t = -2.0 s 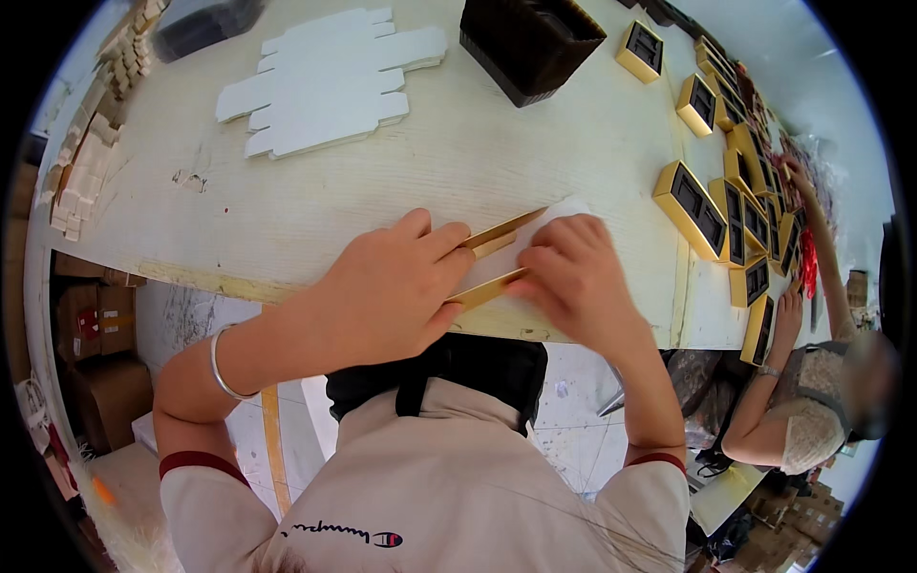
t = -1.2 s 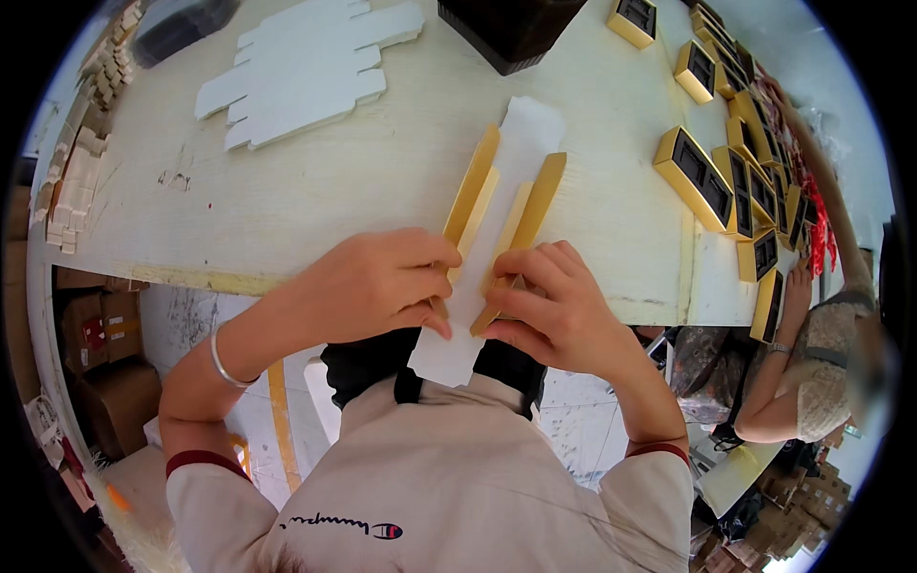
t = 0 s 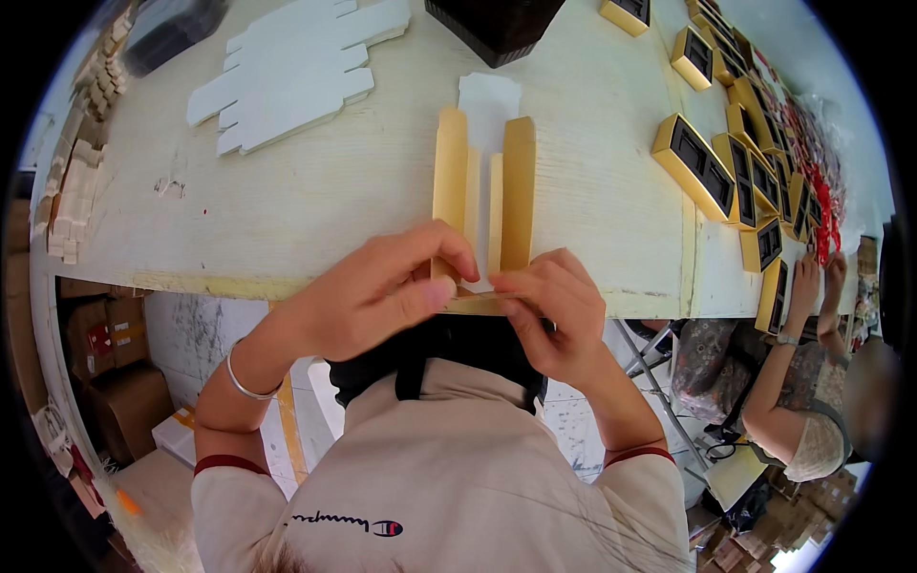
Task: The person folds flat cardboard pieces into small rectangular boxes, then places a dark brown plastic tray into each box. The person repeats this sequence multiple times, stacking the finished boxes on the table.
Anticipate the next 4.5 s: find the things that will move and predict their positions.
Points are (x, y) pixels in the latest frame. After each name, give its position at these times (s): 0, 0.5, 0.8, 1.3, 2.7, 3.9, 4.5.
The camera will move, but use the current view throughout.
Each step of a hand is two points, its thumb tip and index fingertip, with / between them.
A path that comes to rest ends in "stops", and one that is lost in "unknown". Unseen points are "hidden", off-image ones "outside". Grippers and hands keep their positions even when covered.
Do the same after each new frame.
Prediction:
gold cardboard box: (483, 215) (485, 205) (476, 199) (469, 197) (469, 215) (459, 221) (455, 205)
left hand: (450, 307)/(463, 275) (458, 289)/(467, 248) (466, 278)/(480, 226) (447, 291)/(452, 281) (446, 305)/(458, 281) (437, 312)/(429, 283) (455, 286)/(457, 277)
right hand: (506, 306)/(495, 278) (504, 286)/(513, 254) (500, 288)/(490, 253) (499, 291)/(492, 272) (482, 323)/(459, 289) (509, 302)/(488, 279) (492, 291)/(476, 250)

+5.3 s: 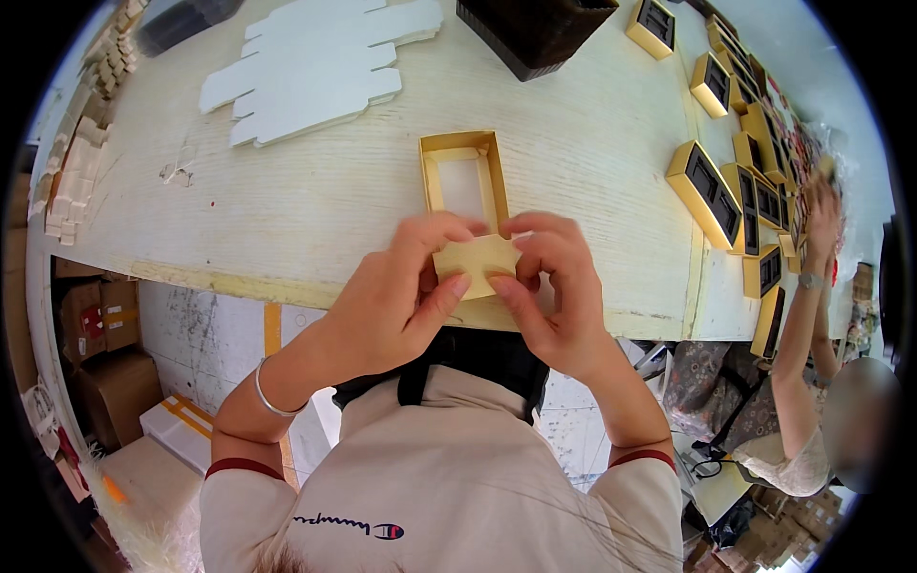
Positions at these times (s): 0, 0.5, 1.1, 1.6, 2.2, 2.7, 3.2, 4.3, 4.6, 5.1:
gold cardboard box: (467, 212) (482, 209) (467, 234) (494, 244) (501, 307) (500, 253) (515, 255) (486, 244) (483, 247) (689, 133)
dark brown plastic tray: hidden hidden outside outside (549, 233) (513, 238) (522, 249) (488, 238) (485, 243) (698, 122)
left hand: (462, 282)/(462, 242) (436, 301)/(455, 292) (453, 167)/(468, 162) (448, 216)/(443, 188) (465, 259)/(545, 167) (457, 274)/(503, 169) (437, 301)/(484, 207) (431, 283)/(486, 225) (427, 298)/(484, 227) (321, 142)/(318, 83)
right hand: (499, 282)/(505, 257) (502, 304)/(500, 292) (511, 316)/(499, 309) (566, 25)/(579, 30) (674, 211)/(612, 199) (547, 272)/(553, 223) (543, 297)/(557, 236) (545, 300)/(526, 264) (525, 316)/(531, 262) (711, 174)/(729, 147)

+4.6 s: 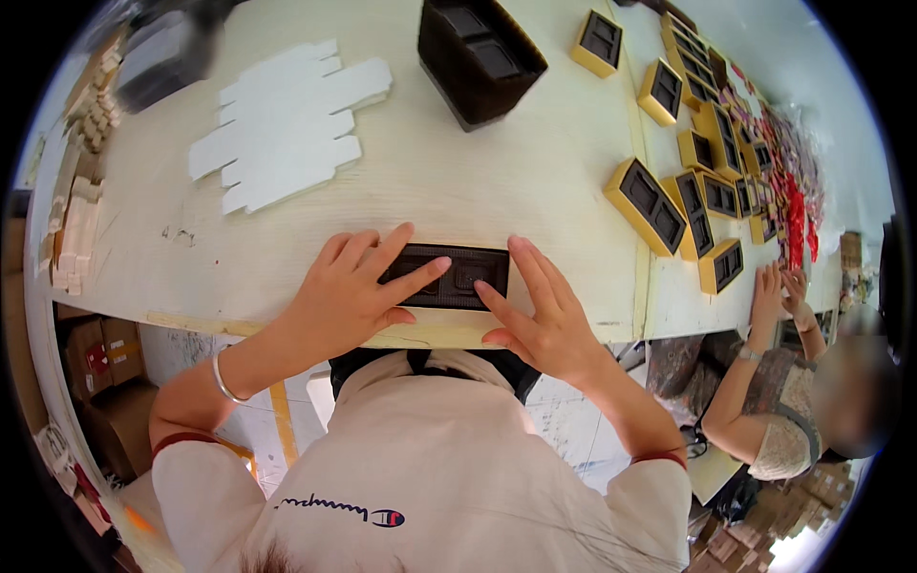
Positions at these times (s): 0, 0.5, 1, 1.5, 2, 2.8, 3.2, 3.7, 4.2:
gold cardboard box: (444, 279) (637, 148) (645, 120) stops
dark brown plastic tray: (444, 276) (644, 137) hidden hidden hidden hidden hidden hidden hidden
white and gold cardboard box blank: (288, 125) (289, 115) (322, 187) (423, 277) (427, 272) (422, 313) (417, 305) (416, 303) (451, 310)
left hand: (403, 323)/(442, 264) (302, 197)/(293, 143) (296, 262)/(311, 244) (417, 339)/(420, 322) (417, 321)/(406, 313) (422, 261)/(440, 256) (423, 270)/(439, 266) (389, 320)/(423, 282) (416, 352)/(403, 328)
right hand: (485, 333)/(484, 289) (658, 186)/(676, 158) (467, 305)/(461, 272) (467, 322)/(460, 298) (462, 325)/(465, 316) (475, 352)/(467, 338) (443, 350)/(432, 333) (465, 307)/(450, 303) (447, 373)/(457, 345)

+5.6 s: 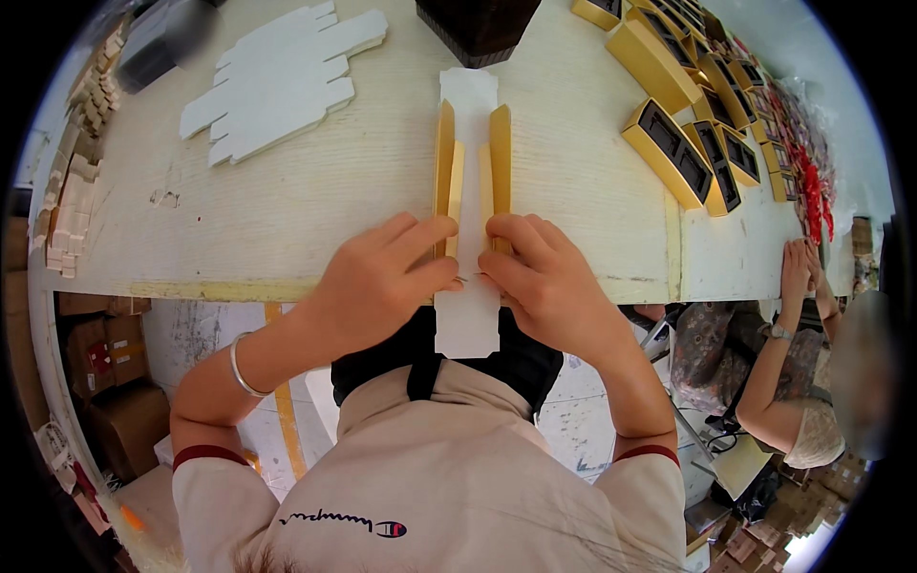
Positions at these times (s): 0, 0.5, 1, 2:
white and gold cardboard box blank: (471, 215) (460, 214) (453, 182) (482, 212)
left hand: (442, 281)/(441, 268) (458, 281)/(468, 269) (458, 260)/(464, 234) (393, 285)/(415, 280)
right hand: (498, 282)/(490, 270) (505, 321)/(493, 296) (479, 262)/(487, 231) (465, 313)/(464, 290)

